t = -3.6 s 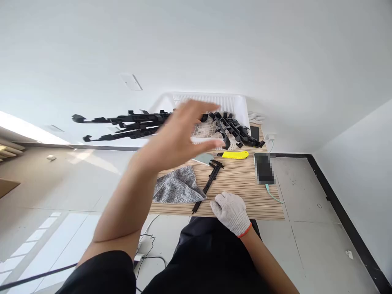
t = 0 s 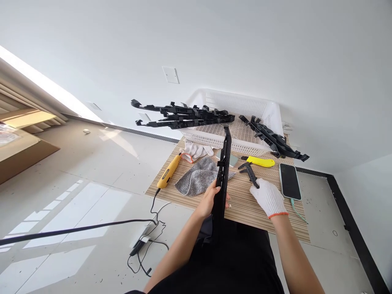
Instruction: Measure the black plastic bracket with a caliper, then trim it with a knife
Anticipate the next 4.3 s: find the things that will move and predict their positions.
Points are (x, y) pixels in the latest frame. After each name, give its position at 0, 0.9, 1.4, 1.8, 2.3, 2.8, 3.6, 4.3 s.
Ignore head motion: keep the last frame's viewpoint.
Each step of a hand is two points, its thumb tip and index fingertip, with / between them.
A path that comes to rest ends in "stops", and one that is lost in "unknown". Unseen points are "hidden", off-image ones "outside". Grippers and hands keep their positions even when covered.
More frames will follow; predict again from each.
long black plastic bracket: (221, 184) (222, 187) (221, 189) (222, 189) (221, 188) (220, 186) (221, 184) (217, 191)
black caliper: (252, 176) (239, 158) (244, 150) (241, 150) (238, 150) (234, 144) (233, 143) (231, 150)
left hand: (221, 186)/(225, 186) (223, 189)/(224, 190) (223, 190)/(222, 194) (224, 192)/(222, 194) (223, 192)/(221, 194) (223, 190)/(220, 192) stops
right hand: (254, 186)/(254, 188) (234, 162)/(242, 167) (242, 155)/(244, 157) (243, 158)/(249, 144) (242, 155)/(236, 139) (236, 148)/(231, 134) (239, 146)/(228, 132) (235, 155)/(227, 142)

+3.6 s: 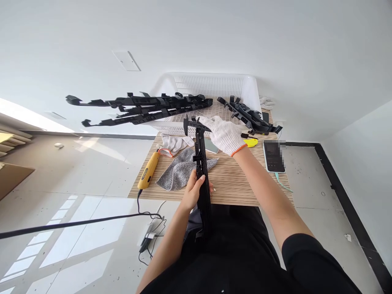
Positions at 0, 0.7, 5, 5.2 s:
long black plastic bracket: (203, 172) (200, 179) stops
black caliper: (204, 127) (203, 135) (213, 139) (214, 135)
right hand: (214, 130)/(201, 117) (212, 140)/(202, 128) (213, 126)/(211, 121) (216, 122)/(210, 120)

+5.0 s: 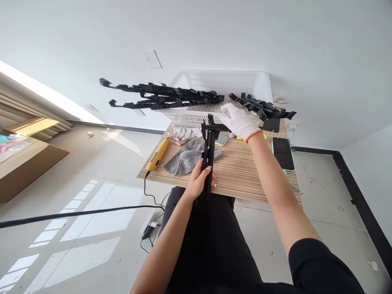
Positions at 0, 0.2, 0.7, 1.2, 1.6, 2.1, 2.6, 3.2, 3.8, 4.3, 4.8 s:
long black plastic bracket: (207, 169) (206, 167) (206, 167) (205, 165) (205, 166) (205, 166) (205, 166) (205, 167) (203, 168) (202, 167) (192, 174)
black caliper: (220, 128) (222, 125) (223, 125) (221, 125) (220, 126) (222, 124) (221, 121) (223, 117) (220, 120) (219, 120) (192, 155)
left hand: (212, 165)/(210, 166) (210, 165)/(209, 164) (210, 165)/(207, 166) (209, 164)/(208, 165) (209, 163)/(209, 164) (209, 164)/(209, 165) (209, 165)/(209, 165) (209, 168)/(210, 166) (206, 169)/(208, 167) (205, 168)/(207, 167) (198, 177)/(199, 174)
right hand: (222, 115)/(221, 111) (225, 111)/(220, 110) (226, 111)/(220, 110) (225, 110)/(221, 110) (225, 109)/(223, 104) (226, 107)/(225, 98) (225, 106)/(226, 98) (232, 101)/(231, 82) (233, 108)/(223, 88) (229, 106)/(223, 92) (187, 165)/(190, 153)

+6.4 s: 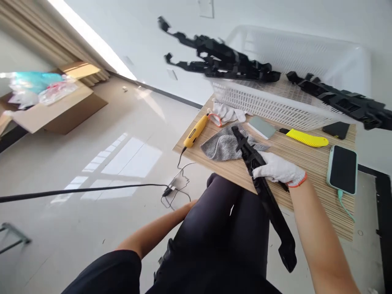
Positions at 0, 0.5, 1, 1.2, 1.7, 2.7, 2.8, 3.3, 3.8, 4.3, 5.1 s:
long black plastic bracket: (262, 186) (269, 189) (260, 186) (254, 178) (234, 182) (244, 181) (243, 182) (243, 180) (244, 176) (247, 173) (247, 173)
black caliper: (274, 175) (283, 178) (277, 174) (271, 167) (268, 151) (330, 114) (326, 117) (338, 113) (324, 116) (322, 122) (316, 124)
right hand: (251, 173)/(249, 164) (259, 170)/(255, 159) (262, 157)/(265, 154) (256, 152)/(264, 151) (244, 153)/(259, 151) (330, 137)/(339, 105) (329, 137)/(339, 107) (334, 139)/(365, 82) (326, 130)/(343, 120) (309, 131)/(344, 125) (320, 138)/(340, 123)

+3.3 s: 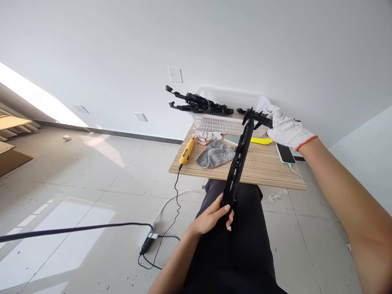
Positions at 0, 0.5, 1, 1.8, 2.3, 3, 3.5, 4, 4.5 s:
black caliper: (265, 121) (261, 124) (262, 127) (260, 128) (258, 135) (251, 145) (257, 145) (254, 151) (248, 158)
left hand: (230, 206)/(232, 203) (230, 202)/(231, 202) (230, 201)/(232, 201) (230, 201)/(233, 200) (229, 200)/(231, 199) (230, 199)/(230, 201) (232, 194)/(233, 192) (232, 188)/(237, 195) (225, 200)/(232, 192)
right hand: (268, 131)/(267, 109) (264, 128)/(269, 124) (258, 132)/(271, 127) (264, 134)/(269, 126) (259, 138)/(267, 129) (257, 148)/(258, 136) (259, 149)/(266, 133) (259, 156)/(262, 152) (254, 162)/(252, 156)

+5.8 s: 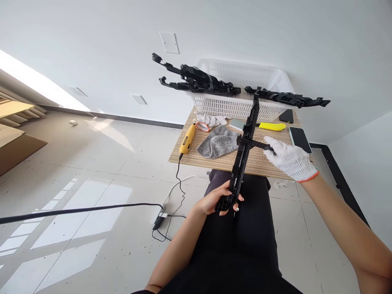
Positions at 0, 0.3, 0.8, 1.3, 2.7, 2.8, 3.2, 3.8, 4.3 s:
long black plastic bracket: (243, 154) (243, 152) (242, 141) (243, 141) (242, 138) (242, 136) (240, 130) (239, 130) (237, 122)
black caliper: (259, 145) (259, 144) (263, 143) (261, 150) (263, 156) (262, 158) (255, 161) (254, 164) (256, 158)
left hand: (232, 192)/(239, 184) (229, 195)/(236, 183) (230, 197)/(231, 171) (230, 197)/(231, 171) (235, 192)/(230, 175) (236, 189)/(232, 173) (239, 181)/(236, 176) (238, 181)/(235, 177) (240, 170)/(236, 168)
right hand: (268, 150)/(266, 138) (267, 149)/(268, 138) (269, 148)/(275, 150) (261, 156)/(276, 157) (267, 156)/(274, 155) (267, 159)/(273, 157) (265, 163)/(266, 154) (261, 163)/(270, 167) (257, 160)/(267, 155)

